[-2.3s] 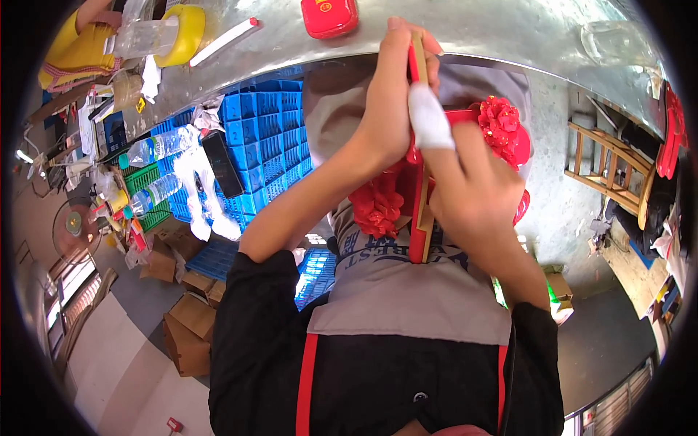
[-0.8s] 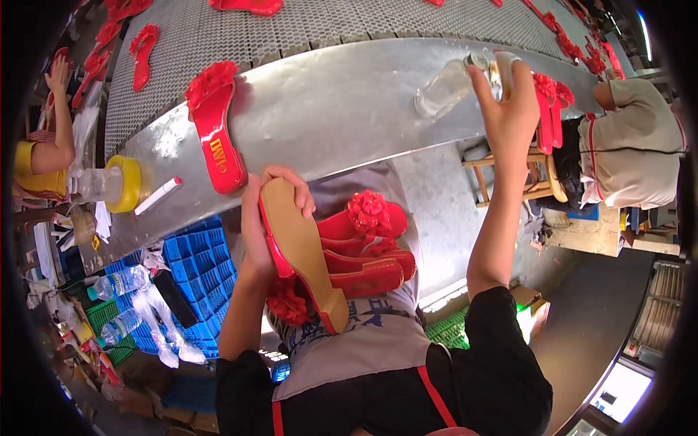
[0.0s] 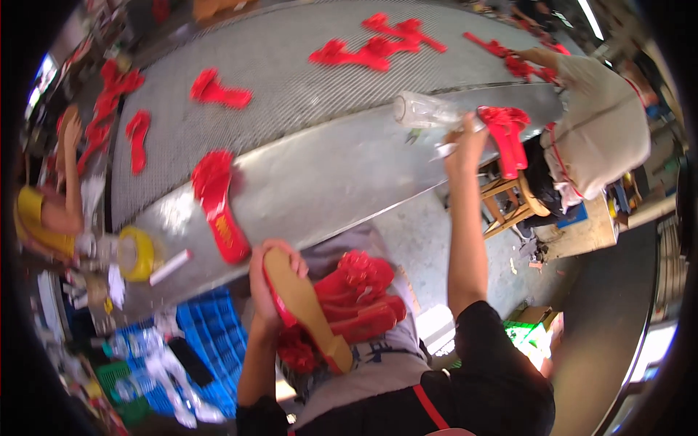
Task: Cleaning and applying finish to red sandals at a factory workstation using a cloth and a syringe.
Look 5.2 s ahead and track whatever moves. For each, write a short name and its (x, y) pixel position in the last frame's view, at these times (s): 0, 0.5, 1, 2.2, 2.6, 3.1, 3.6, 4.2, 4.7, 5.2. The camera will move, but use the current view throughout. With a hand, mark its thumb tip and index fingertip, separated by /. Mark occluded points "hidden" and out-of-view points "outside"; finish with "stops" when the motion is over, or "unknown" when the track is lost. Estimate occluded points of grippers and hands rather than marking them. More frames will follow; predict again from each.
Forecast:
red flower sandal with tan sole: (305, 307) (312, 303) (311, 310) (311, 306) (311, 307) (309, 303) (320, 300) stops
white cloth: (471, 124) (447, 103) (460, 192) (312, 290) (302, 290) (320, 284) (324, 275) (331, 290) (315, 282) (311, 270)
left hand: (254, 244)/(288, 252) (276, 240)/(304, 226) (280, 242)/(302, 228) (274, 240)/(304, 237) (271, 242)/(302, 236) (300, 303)/(300, 226) (314, 290)/(308, 228) (319, 288)/(309, 228) (309, 282)/(300, 232) (311, 282)/(303, 232)
right hand: (469, 113)/(470, 119) (422, 115)/(441, 104) (454, 202)/(452, 196) (327, 305)/(303, 287) (319, 306)/(297, 287) (330, 293)/(308, 278) (338, 291)/(314, 270) (344, 300)/(320, 275) (330, 298)/(309, 271) (332, 293)/(311, 267)

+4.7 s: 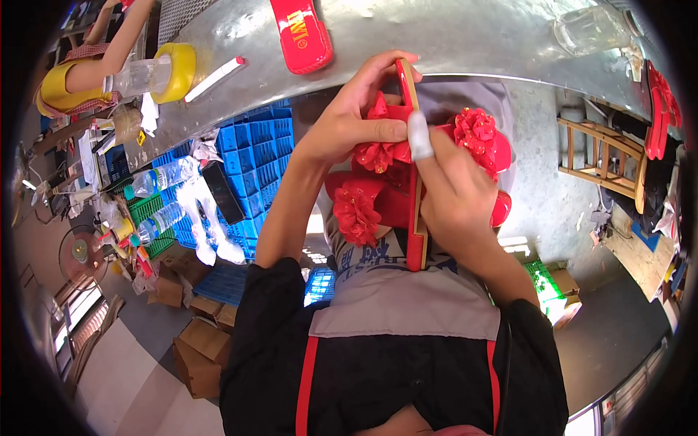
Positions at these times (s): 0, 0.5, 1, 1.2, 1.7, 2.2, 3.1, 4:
white cloth: (419, 135) (419, 116) (425, 147) (418, 117) (424, 188) (471, 178) (458, 164) (438, 151)
left hand: (414, 135)/(416, 58) (416, 134)/(420, 60) (416, 134)/(420, 62) (415, 132)/(418, 59) (406, 132)/(412, 59) (386, 100)/(423, 55) (416, 94)/(428, 54) (409, 66)/(433, 58)
right hand: (429, 164)/(419, 117) (435, 160)/(422, 112) (445, 177)/(421, 128) (434, 172)/(423, 119) (444, 210)/(424, 176) (451, 198)/(459, 165) (455, 176)/(444, 151) (457, 176)/(429, 133)

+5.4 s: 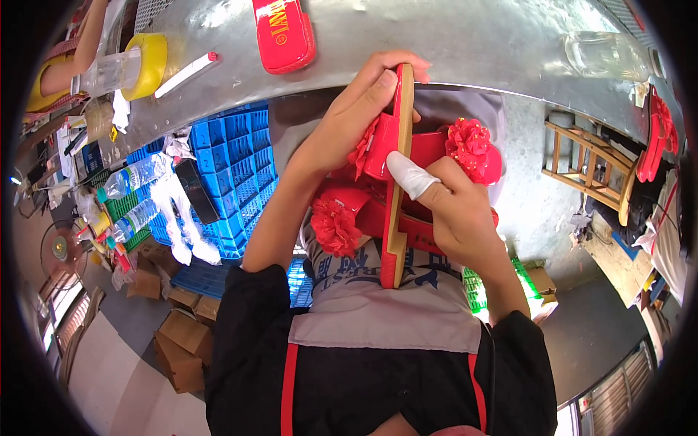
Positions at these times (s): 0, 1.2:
red flower sandal with tan sole: (396, 174) (367, 171)
white cloth: (410, 175) (459, 188)
left hand: (391, 71)/(419, 62) (322, 104)/(341, 43)
right hand: (428, 191)/(392, 156) (458, 196)/(438, 172)

